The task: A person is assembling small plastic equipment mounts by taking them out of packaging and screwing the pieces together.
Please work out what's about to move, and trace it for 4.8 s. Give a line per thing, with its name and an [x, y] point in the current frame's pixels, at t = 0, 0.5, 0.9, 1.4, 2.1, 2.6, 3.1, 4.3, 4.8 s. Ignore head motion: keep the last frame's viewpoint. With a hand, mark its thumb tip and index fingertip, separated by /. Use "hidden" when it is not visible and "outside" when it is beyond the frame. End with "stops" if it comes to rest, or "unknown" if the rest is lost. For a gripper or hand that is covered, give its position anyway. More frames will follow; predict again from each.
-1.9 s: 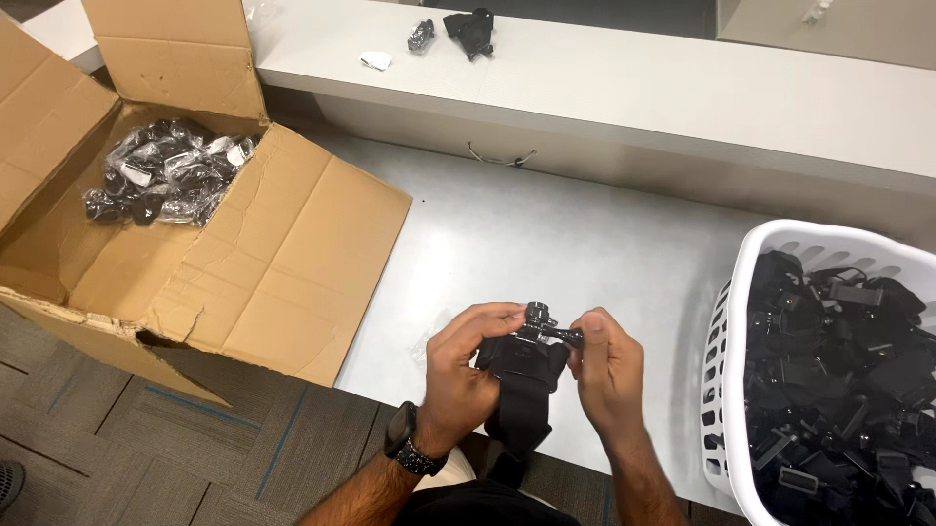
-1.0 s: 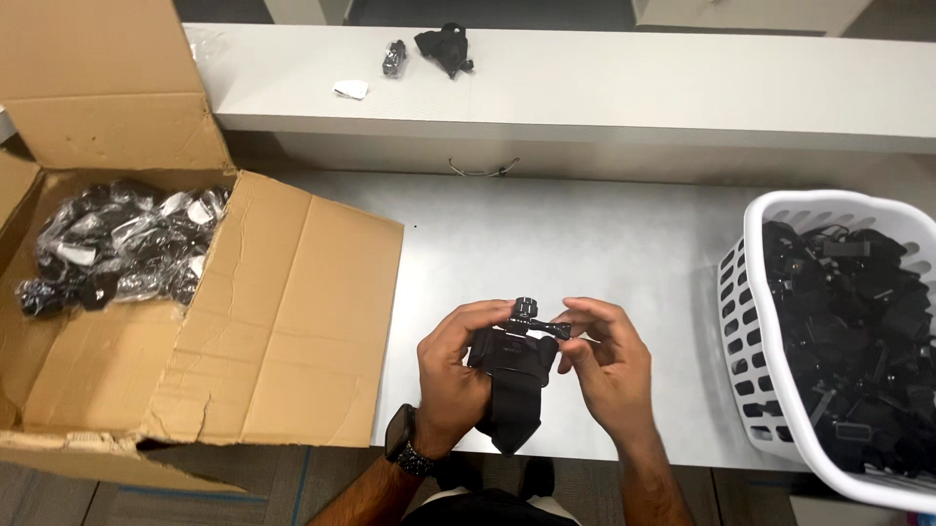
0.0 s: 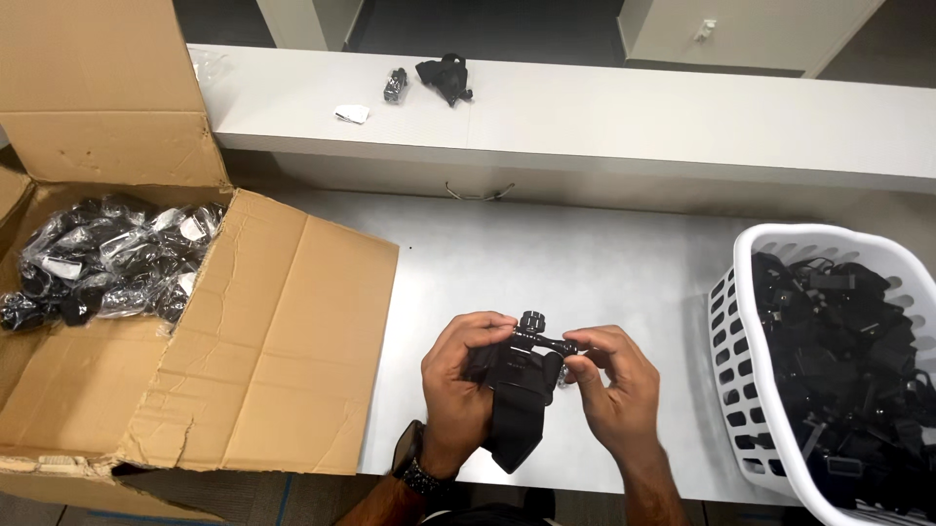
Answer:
black strap mount with thumbscrew: [521, 380] [599, 397] [636, 410] [633, 421] [602, 427] [600, 426] [599, 429] [585, 412] [577, 368]
left hand: [528, 357]/[513, 332] [578, 367]/[565, 341] [598, 375]/[591, 354] [596, 378]/[592, 364] [572, 377]/[582, 367] [581, 380]/[580, 360] [567, 373]/[578, 368] [564, 361]/[578, 365] [519, 373]/[544, 342]
right hand: [573, 357]/[569, 339] [625, 354]/[625, 345] [642, 381]/[642, 338] [648, 374]/[632, 376] [618, 365]/[630, 404] [617, 392]/[615, 381] [610, 361]/[630, 408] [590, 362]/[595, 401] [578, 389]/[575, 392]

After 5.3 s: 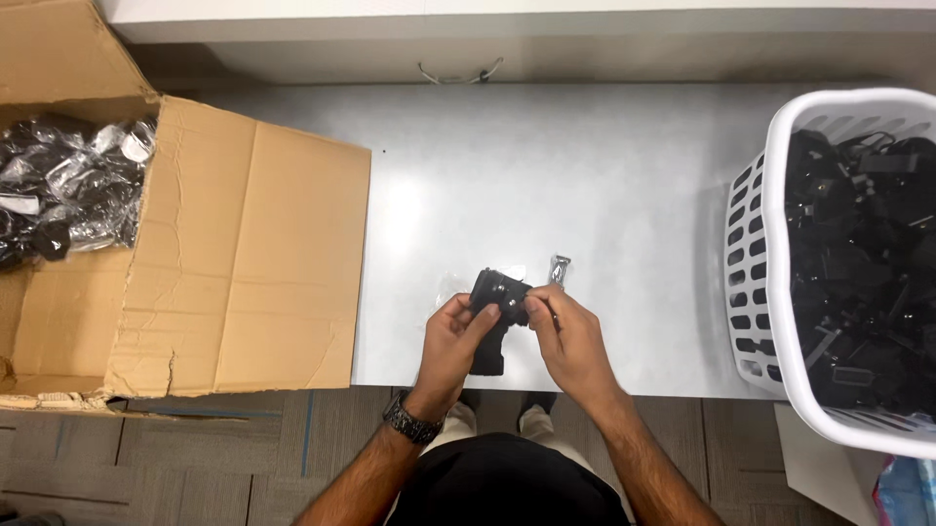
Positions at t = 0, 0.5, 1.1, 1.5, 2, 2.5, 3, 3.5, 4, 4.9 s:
black strap mount with thumbscrew: [497, 307] [490, 255] [504, 274] [531, 255] [523, 336] stops
black phone clamp: [559, 270] [559, 270] [560, 278] [559, 273] [551, 292] [542, 315] [562, 305] [539, 307] [533, 319] [554, 326]
clear plastic clamp bag: [559, 269] [559, 269] [560, 275] [560, 270] [554, 290] [540, 313] [548, 299] [539, 302] [534, 311] [556, 318]
left hand: [499, 306]/[498, 302] [482, 272]/[482, 273] [495, 297]/[489, 292] [516, 266]/[521, 253] [520, 278]/[524, 275] [492, 286]/[501, 296] [507, 298]/[514, 294] [528, 316]/[526, 311] [533, 323]/[529, 324] [561, 333]/[565, 299]
right hand: [531, 299]/[520, 308] [574, 260]/[572, 251] [554, 289]/[567, 287] [566, 295]/[564, 279] [569, 314]/[574, 280] [553, 344]/[566, 310] [568, 334]/[580, 331] [527, 339]/[547, 307] [547, 311]/[546, 300] [564, 327]/[561, 313]

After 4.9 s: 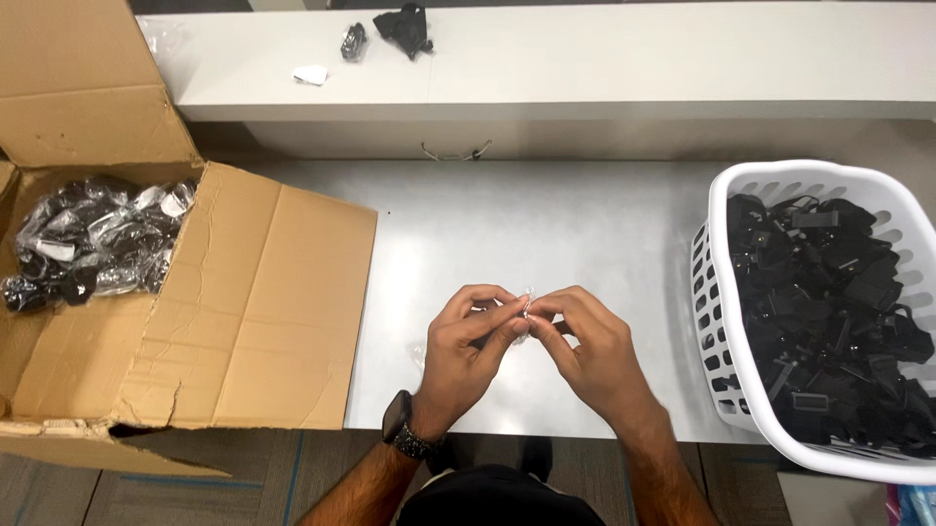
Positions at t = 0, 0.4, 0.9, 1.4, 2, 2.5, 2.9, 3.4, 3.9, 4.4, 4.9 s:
black phone clamp: [522, 321] [530, 327] [511, 340] [504, 335] [500, 327] [523, 306] [517, 313] [502, 313] [500, 313] [522, 306] [560, 302]
clear plastic clamp bag: [524, 314] [529, 319] [513, 332] [504, 329] [501, 320] [526, 304] [525, 307] [515, 309] [509, 313] [525, 308] [561, 301]
left hand: [525, 319]/[528, 293] [526, 326]/[529, 318] [510, 314]/[515, 312] [484, 308]/[496, 315] [479, 280]/[478, 297] [482, 304]/[510, 289] [491, 341]/[507, 310] [481, 338]/[481, 299] [475, 333]/[464, 293] [436, 307]/[427, 265] unknown
right hand: [530, 319]/[527, 309] [540, 311]/[534, 322] [525, 318]/[536, 323] [516, 317]/[521, 334] [541, 301]/[521, 315] [570, 292]/[549, 301] [561, 310]/[560, 280] [566, 312]/[562, 323] [548, 328]/[541, 300] [561, 317]/[558, 286] [592, 316]/[591, 291]

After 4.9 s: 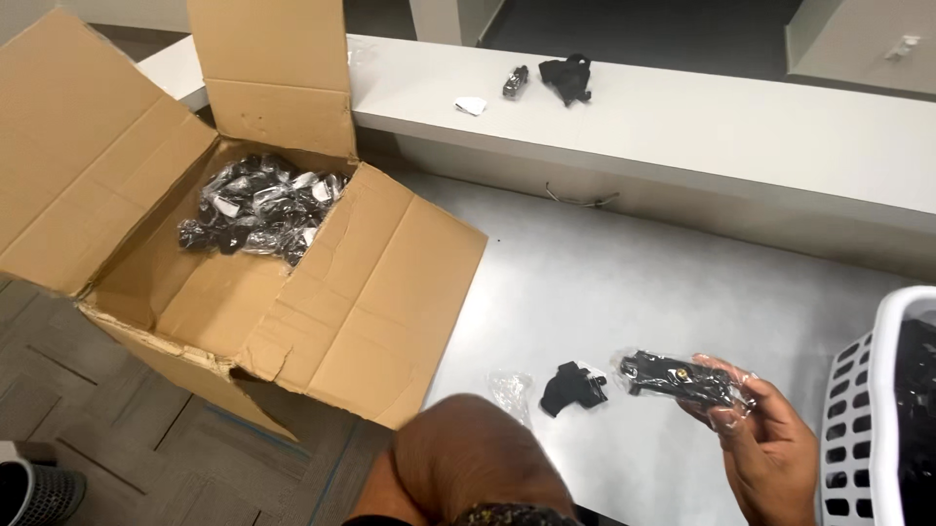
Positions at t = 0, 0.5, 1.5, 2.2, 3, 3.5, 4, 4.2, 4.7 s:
black phone clamp: [682, 381] [684, 377] [603, 396] [628, 374] [629, 367] [642, 364] [635, 368] [647, 367] [627, 371]
clear plastic clamp bag: [683, 381] [684, 377] [614, 398] [629, 374] [629, 369] [634, 363] [624, 362] [634, 362] [624, 363]
right hand: [719, 409]/[721, 380] [714, 406]/[717, 372] [637, 433]/[650, 388] [655, 409]/[668, 365] [656, 404]/[668, 367] [666, 400]/[679, 367] [660, 402]/[675, 368] [669, 404]/[685, 366] [652, 411]/[669, 365]

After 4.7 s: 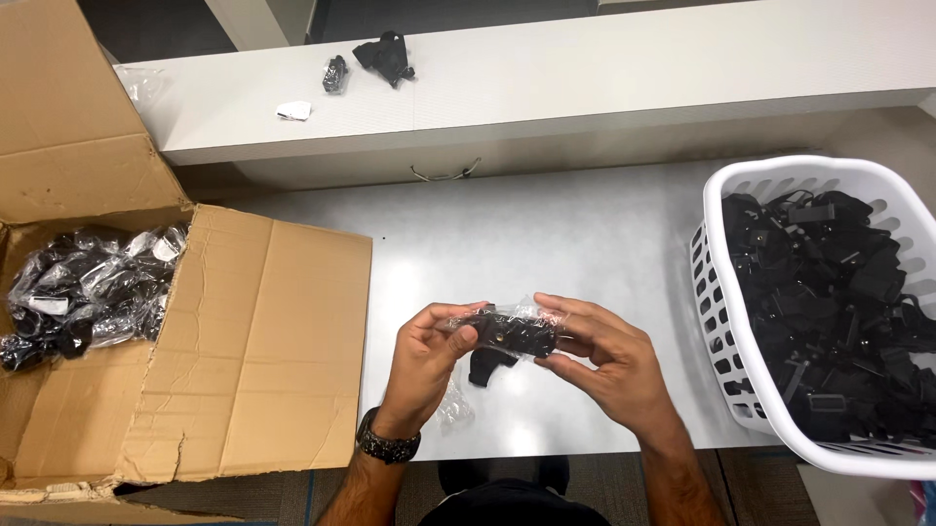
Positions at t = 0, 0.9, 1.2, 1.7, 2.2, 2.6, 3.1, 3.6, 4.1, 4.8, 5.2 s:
black strap mount with thumbscrew: [490, 362] [490, 362] [490, 362] [490, 362] [490, 362] [490, 362] [490, 362] [490, 362] [497, 347] [500, 348] [503, 336]
black phone clamp: [512, 333] [518, 340] [524, 343] [504, 339] [589, 288] [608, 288] [596, 306] [603, 314] [634, 344] [643, 346] [640, 336]
clear plastic clamp bag: [506, 327] [508, 339] [506, 342] [477, 321] [487, 296] [444, 308] [436, 362] [417, 341] stops
left hand: [476, 328]/[475, 311] [490, 358]/[475, 363] [477, 340]/[464, 344] [454, 301]/[451, 312] [411, 300]/[410, 303] [410, 321]/[416, 324] [411, 346]/[414, 364] [449, 351]/[436, 343] [500, 350]/[481, 348] [504, 351]/[499, 353] [491, 340]/[487, 340]
right hand: [541, 363]/[542, 315] [525, 362]/[529, 322] [542, 358]/[549, 318] [512, 356]/[537, 325] [613, 295]/[610, 283] [633, 293]/[621, 278] [620, 305]/[607, 296] [627, 313]/[614, 307] [659, 343]/[643, 332] [667, 345]/[652, 332] [660, 332]/[645, 320]

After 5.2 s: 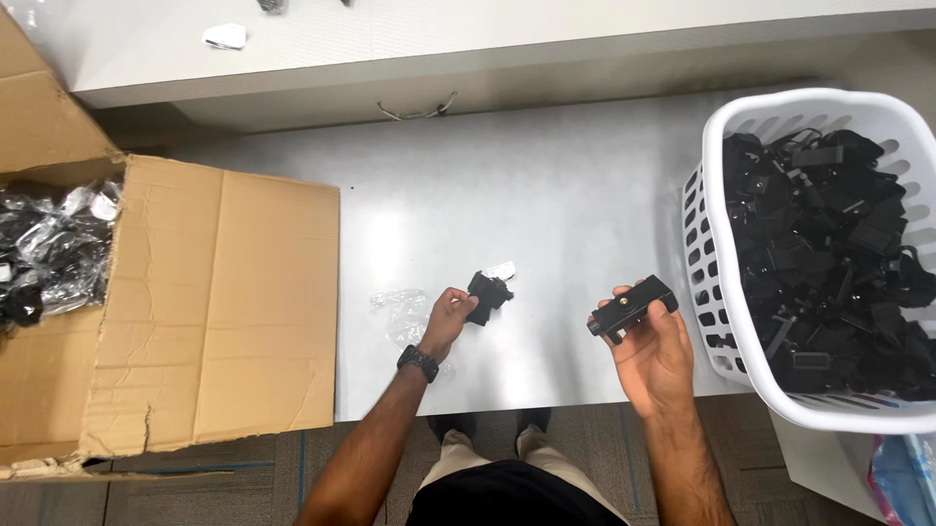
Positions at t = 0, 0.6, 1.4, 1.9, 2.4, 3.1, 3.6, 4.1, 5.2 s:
black strap mount with thumbscrew: [487, 295] [466, 339] [467, 363] [455, 400] [457, 415] [428, 418] [413, 414] [412, 400] [397, 431]
black phone clamp: [632, 308] [532, 333] [554, 310] [542, 321] [553, 335] [530, 328] [510, 327] [529, 343] [523, 370]
left hand: [474, 299]/[470, 299] [467, 317]/[461, 313] [489, 372]/[478, 345] [497, 366]/[517, 351] [489, 340]/[503, 334] [490, 354]/[486, 324] [491, 357]/[477, 332] [493, 350]/[477, 330] [477, 354]/[472, 334]
right hand: [653, 305]/[638, 290] [489, 369]/[509, 307] [514, 312]/[520, 318] [500, 355]/[505, 335] [496, 383]/[504, 318] [535, 334]/[505, 317] [513, 352]/[505, 313] [487, 378]/[504, 341] [481, 370]/[494, 340]

